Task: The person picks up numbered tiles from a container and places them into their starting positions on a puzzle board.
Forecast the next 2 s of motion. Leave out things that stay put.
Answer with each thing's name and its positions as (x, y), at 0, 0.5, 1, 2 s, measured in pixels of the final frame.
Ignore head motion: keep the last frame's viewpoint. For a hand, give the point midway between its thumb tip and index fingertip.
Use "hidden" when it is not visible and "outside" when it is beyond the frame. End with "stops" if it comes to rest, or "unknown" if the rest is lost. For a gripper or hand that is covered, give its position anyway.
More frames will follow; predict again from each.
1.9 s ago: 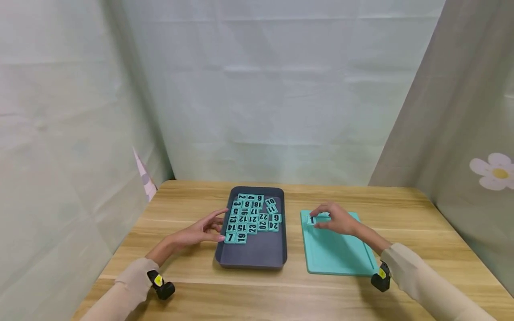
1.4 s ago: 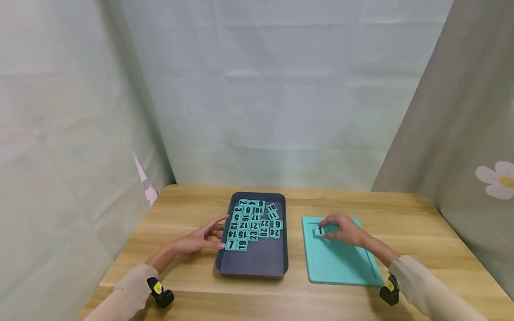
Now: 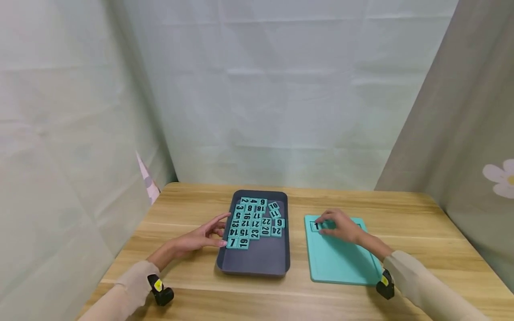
right hand: (309, 229) (309, 228) (308, 227) (249, 202)

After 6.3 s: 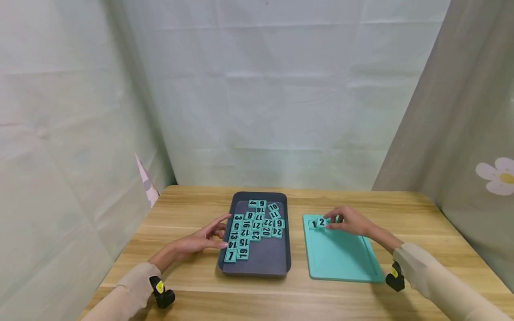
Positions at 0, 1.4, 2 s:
right hand: (317, 225) (314, 221) (262, 210)

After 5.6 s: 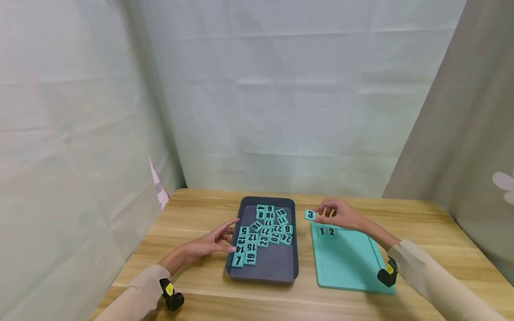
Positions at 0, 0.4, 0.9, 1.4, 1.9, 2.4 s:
teal number 3 tile: (310, 215) (334, 221) (343, 232) stops
right hand: (307, 219) (329, 226) (340, 236) (339, 235) (335, 231) (286, 200)

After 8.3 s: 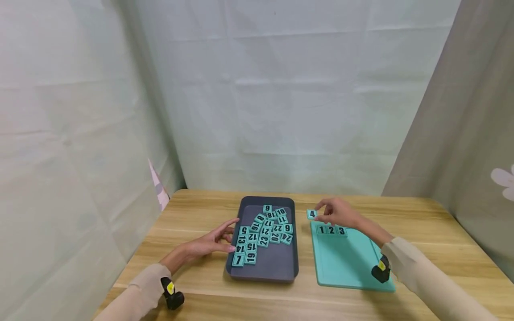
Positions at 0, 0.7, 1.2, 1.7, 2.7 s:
teal number 4 tile: (312, 214) (354, 232) (352, 232) (351, 231) hidden
right hand: (307, 217) (349, 235) (347, 235) (346, 234) (288, 220)

